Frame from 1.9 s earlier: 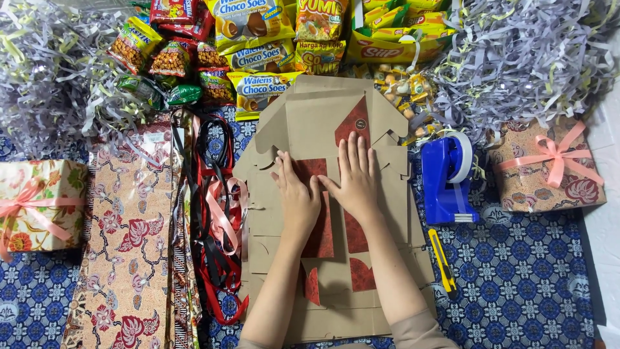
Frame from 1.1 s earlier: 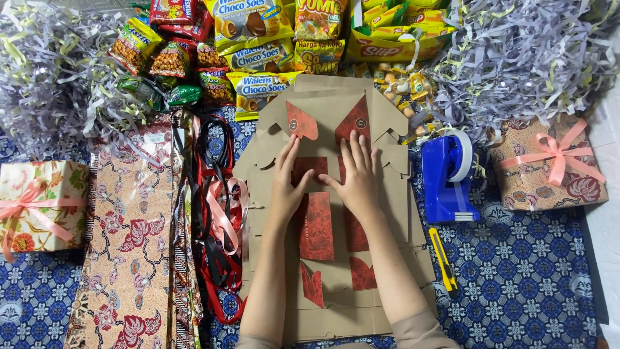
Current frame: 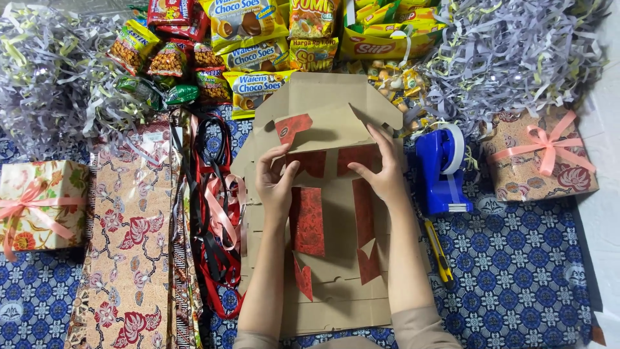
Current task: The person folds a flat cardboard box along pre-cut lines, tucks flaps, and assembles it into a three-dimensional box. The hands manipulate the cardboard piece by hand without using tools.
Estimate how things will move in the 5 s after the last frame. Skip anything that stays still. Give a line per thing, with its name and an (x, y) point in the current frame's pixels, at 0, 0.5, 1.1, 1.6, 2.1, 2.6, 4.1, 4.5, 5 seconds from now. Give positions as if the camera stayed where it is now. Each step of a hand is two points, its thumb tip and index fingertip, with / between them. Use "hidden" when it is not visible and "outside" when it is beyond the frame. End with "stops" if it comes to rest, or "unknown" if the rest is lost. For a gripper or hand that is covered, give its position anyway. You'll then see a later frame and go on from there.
brown cardboard box with red patterned exterior: (332, 180) (337, 180) (331, 170) stops
left hand: (296, 162)/(281, 152) (289, 157)/(275, 156) (311, 164)/(307, 145) (325, 170)/(315, 144) (326, 170)/(315, 144) (326, 171)/(315, 145) (319, 174)/(332, 150) stops
right hand: (348, 164)/(371, 124) (368, 151)/(375, 140) (361, 142)/(378, 128) (333, 156)/(340, 135) stops

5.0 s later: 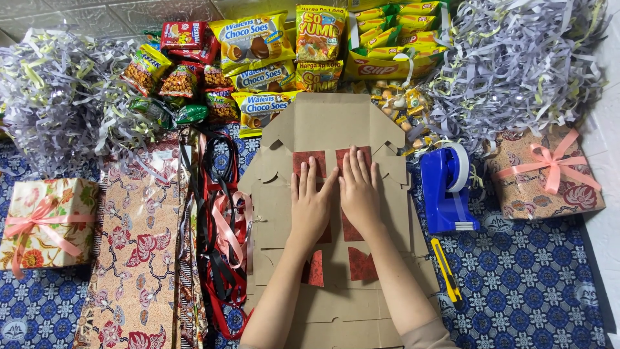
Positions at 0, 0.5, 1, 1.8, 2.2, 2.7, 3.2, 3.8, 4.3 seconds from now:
brown cardboard box with red patterned exterior: (332, 187) (332, 187) (332, 187) (335, 186) (334, 187) (334, 187) (332, 175) stops
left hand: (327, 191)/(338, 170) (328, 191)/(337, 170) (328, 191)/(338, 169) (330, 191)/(339, 171) (333, 193)/(339, 171) (331, 192)/(339, 171) (306, 192)/(311, 172) (334, 204)/(324, 178) (334, 204)/(324, 178)
right hand: (340, 179)/(345, 155) (340, 174)/(353, 151) (340, 174)/(354, 151) (341, 182)/(350, 159) (340, 195)/(346, 172) (338, 221)/(341, 198) (341, 201)/(342, 178) (337, 199)/(341, 177) (340, 226)/(340, 204)

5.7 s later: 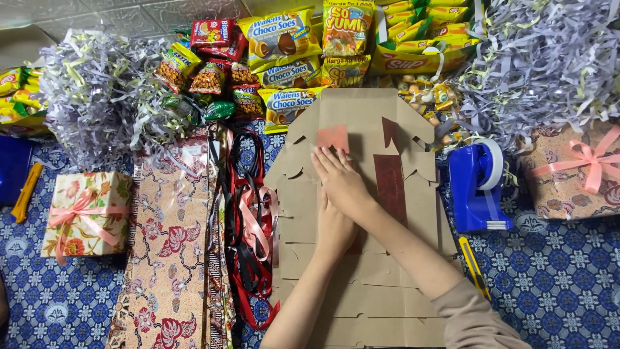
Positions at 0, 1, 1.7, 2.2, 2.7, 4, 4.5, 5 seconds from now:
left hand: (358, 206)/(355, 186) (355, 206)/(349, 183) (357, 198)/(347, 171) (360, 202)/(336, 169) (300, 202)/(300, 185) (310, 196)/(309, 176) (313, 198)/(312, 176) (315, 197)/(314, 173)
right hand: (329, 181)/(313, 154) (329, 163)/(311, 137) (403, 172)/(400, 148) (378, 176)/(382, 155) (380, 177)/(383, 156) (322, 235)/(332, 244) (324, 230)/(330, 231) (324, 225)/(329, 220)

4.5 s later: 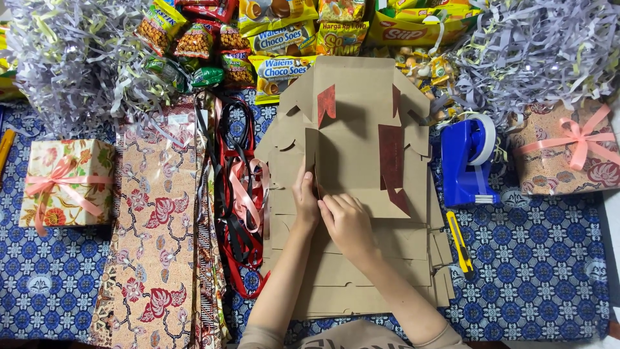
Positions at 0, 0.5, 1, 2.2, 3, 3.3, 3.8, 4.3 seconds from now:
brown cardboard box with red patterned exterior: (356, 137) (354, 137) (356, 136) (364, 139) (377, 142) (378, 141) (374, 140) (371, 138)
left hand: (308, 171)/(308, 150) (311, 170)/(310, 145) (312, 172)/(310, 145) (314, 177)/(317, 152) (323, 177)/(323, 178) (326, 178)/(326, 179) (317, 175)/(328, 174) (327, 170)/(324, 164)
right hand: (320, 203)/(325, 204) (320, 199)/(324, 194) (321, 197)/(324, 192) (323, 197)/(324, 188) (334, 185)/(338, 189) (339, 181)/(342, 185) (327, 196)/(334, 185) (373, 181)/(388, 161)

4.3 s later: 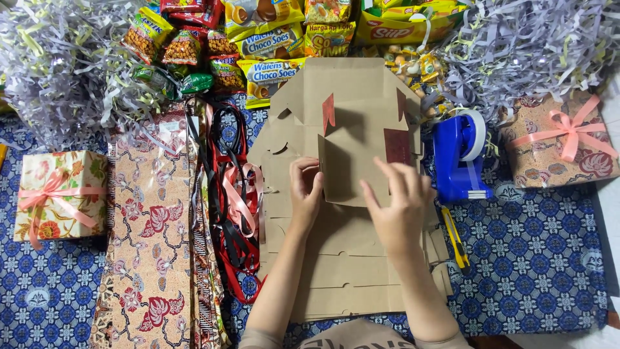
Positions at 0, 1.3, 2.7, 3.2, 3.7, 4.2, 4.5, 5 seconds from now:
brown cardboard box with red patterned exterior: (362, 138) (362, 128) (350, 142) stops
left hand: (320, 172)/(317, 165) (320, 215)/(314, 166) (316, 183)/(317, 159) (317, 184)/(319, 160) (312, 184)/(314, 160) stops
right hand: (365, 181)/(379, 160) (387, 191)/(426, 145) (395, 188)/(411, 163) (407, 202)/(410, 179) (403, 183)/(415, 184) (418, 182)/(420, 175) (412, 181)/(429, 155) (415, 175)/(420, 155)

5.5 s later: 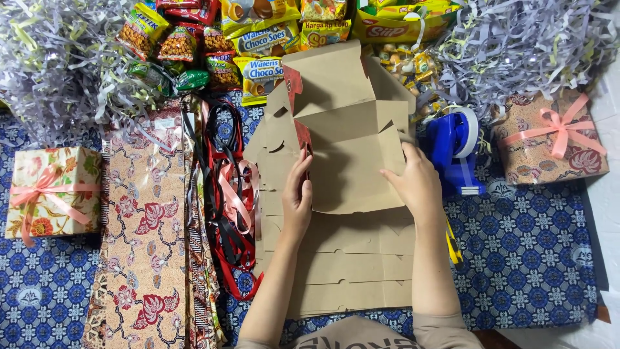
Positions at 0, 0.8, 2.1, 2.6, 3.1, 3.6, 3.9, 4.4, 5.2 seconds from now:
right hand: (383, 171)/(400, 146) (400, 165)/(406, 156) (397, 175)/(403, 174) (396, 156)/(397, 143) (415, 164)/(394, 145) (395, 175)/(395, 152) stops

